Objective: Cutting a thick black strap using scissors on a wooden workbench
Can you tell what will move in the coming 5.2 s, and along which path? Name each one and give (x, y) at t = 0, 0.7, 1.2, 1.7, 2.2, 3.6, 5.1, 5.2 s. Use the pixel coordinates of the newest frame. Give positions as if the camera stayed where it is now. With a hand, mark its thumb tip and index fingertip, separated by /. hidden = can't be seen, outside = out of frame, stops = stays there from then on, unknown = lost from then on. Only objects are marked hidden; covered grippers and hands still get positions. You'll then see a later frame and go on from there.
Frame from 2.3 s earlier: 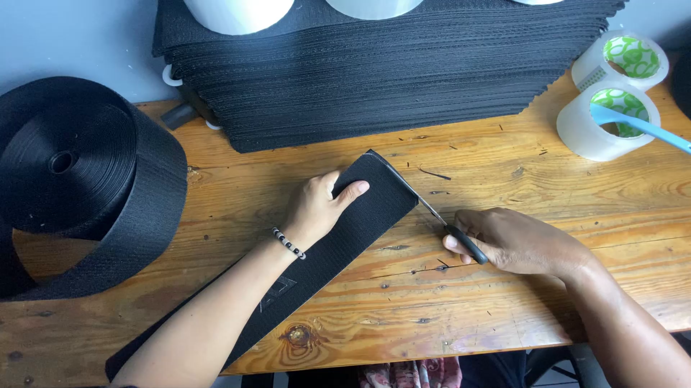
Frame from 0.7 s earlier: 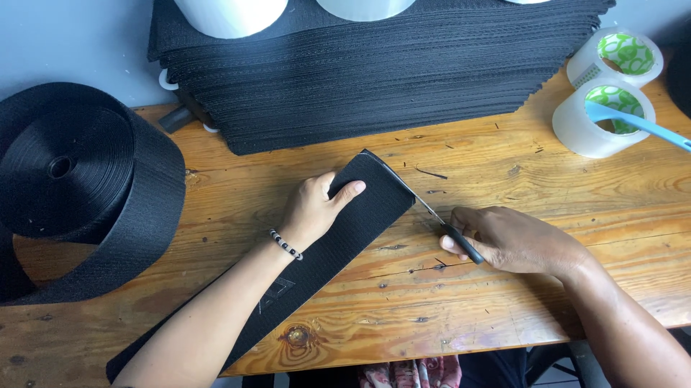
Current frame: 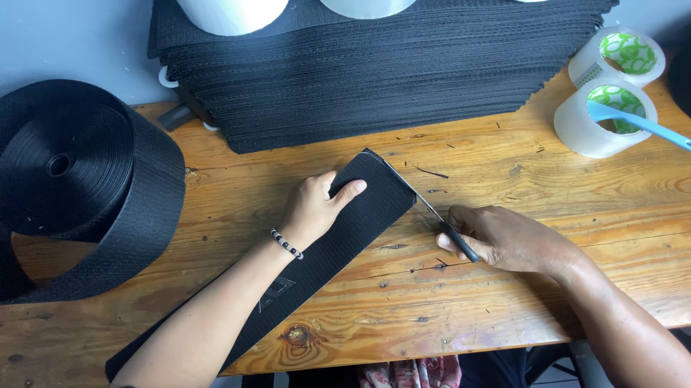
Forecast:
black strap with logo: (281, 276) (280, 275) (280, 275) (280, 274) (280, 275) (279, 292) stops
black-handled scissors: (435, 216) (437, 217) (435, 215) (434, 213) (432, 212) (438, 203) (429, 188) (431, 185)
left hand: (361, 185)/(340, 196) (361, 184)/(338, 197) (361, 184)/(338, 198) (361, 183)/(336, 197) (360, 178)/(339, 197) (362, 197)/(340, 214) (366, 199)/(331, 215) (366, 198)/(333, 216)
right hand: (439, 242)/(465, 242) (443, 242)/(466, 244) (440, 242)/(467, 243) (438, 244)/(465, 239) (433, 240)/(456, 237) (443, 232)/(463, 234) (434, 220)/(444, 212) (428, 222)/(440, 212)

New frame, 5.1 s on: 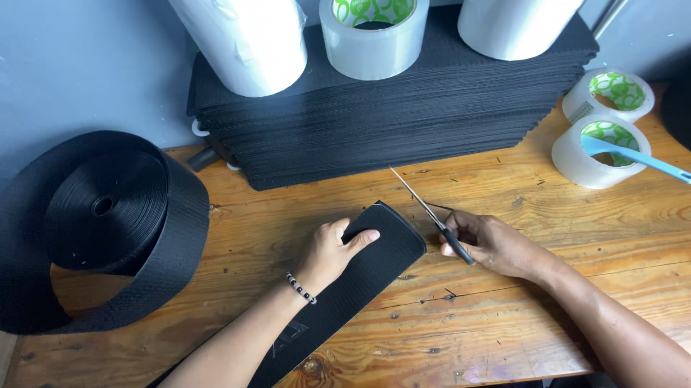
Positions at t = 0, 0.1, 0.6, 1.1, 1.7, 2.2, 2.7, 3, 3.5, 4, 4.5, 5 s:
black-handled scissors: (435, 220) (436, 217) (440, 226) (459, 217) (453, 244) (444, 257) stops
left hand: (376, 232)/(342, 247) (376, 231)/(344, 248) (376, 231)/(343, 245) (375, 229)/(344, 245) (369, 229)/(349, 238) (368, 225)/(349, 235) (369, 226)/(357, 229) (371, 222)/(350, 236) (371, 224)/(351, 231) (371, 222)/(352, 233) stops
right hand: (441, 251)/(451, 243) (435, 253)/(447, 243) (443, 254)/(450, 252) (468, 241)/(473, 253) (459, 276)/(476, 270) (449, 299)/(468, 280) (449, 291)/(471, 282) (446, 288)/(472, 283) (453, 287)/(472, 284) (445, 289)/(468, 288) (440, 290)/(466, 282) (446, 289)/(467, 285)

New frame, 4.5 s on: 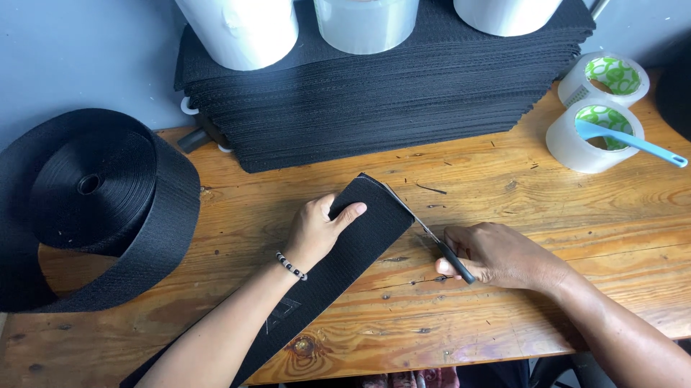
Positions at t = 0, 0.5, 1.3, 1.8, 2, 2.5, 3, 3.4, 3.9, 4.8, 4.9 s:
right hand: (431, 270)/(457, 263) (437, 268)/(458, 266) (432, 267)/(458, 262) (429, 266)/(457, 264) (430, 267)/(456, 263) (428, 270)/(457, 256) (426, 262)/(458, 255) (427, 269)/(459, 253) (428, 263)/(457, 248) stops

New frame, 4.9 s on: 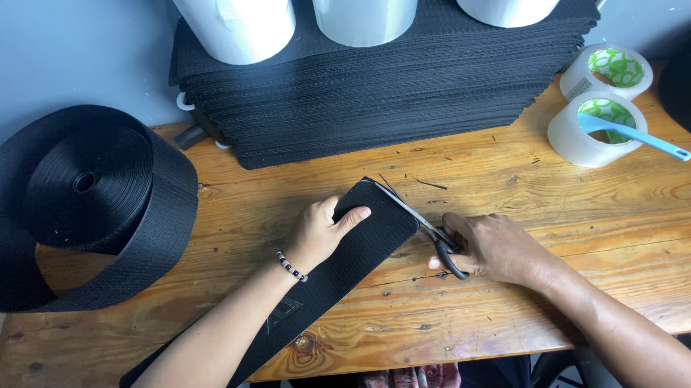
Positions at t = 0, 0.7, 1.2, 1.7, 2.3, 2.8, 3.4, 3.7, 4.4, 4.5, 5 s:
left hand: (368, 206)/(343, 217) (370, 211)/(340, 225) (372, 215)/(350, 223) (368, 218)/(353, 216) (373, 220)/(355, 219) (375, 224)/(355, 219) (378, 224)/(357, 222) (379, 225)/(357, 223) (381, 224)/(354, 230) stops
right hand: (427, 262)/(457, 244) (431, 261)/(455, 243) (429, 259)/(452, 243) (429, 258)/(451, 243) (433, 254)/(453, 237) (432, 254)/(450, 238) (431, 256)/(449, 234) (434, 250)/(450, 234) (434, 248)/(447, 230) stops

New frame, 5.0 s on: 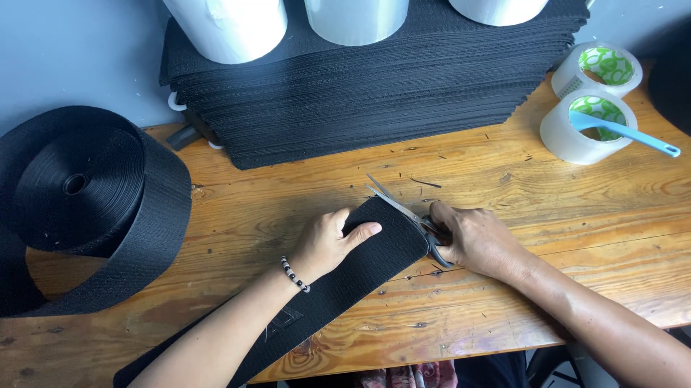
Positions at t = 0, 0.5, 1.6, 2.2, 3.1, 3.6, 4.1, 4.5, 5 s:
black strap with logo: (290, 306) (292, 308) (292, 308) (292, 308) (283, 289) stops
black-handled scissors: (421, 222) (420, 219) (446, 196) (444, 215) (439, 231) (431, 229) stops
left hand: (378, 224)/(350, 230) (378, 230)/(357, 227) (376, 228)/(357, 218) (376, 228)/(357, 218) (353, 199)/(341, 200) (355, 194)/(338, 191) stops
right hand: (428, 246)/(439, 227) (426, 245)/(439, 227) (448, 227)/(460, 216) (445, 242)/(466, 237) (439, 256)/(461, 251) (431, 252)/(456, 252) stops

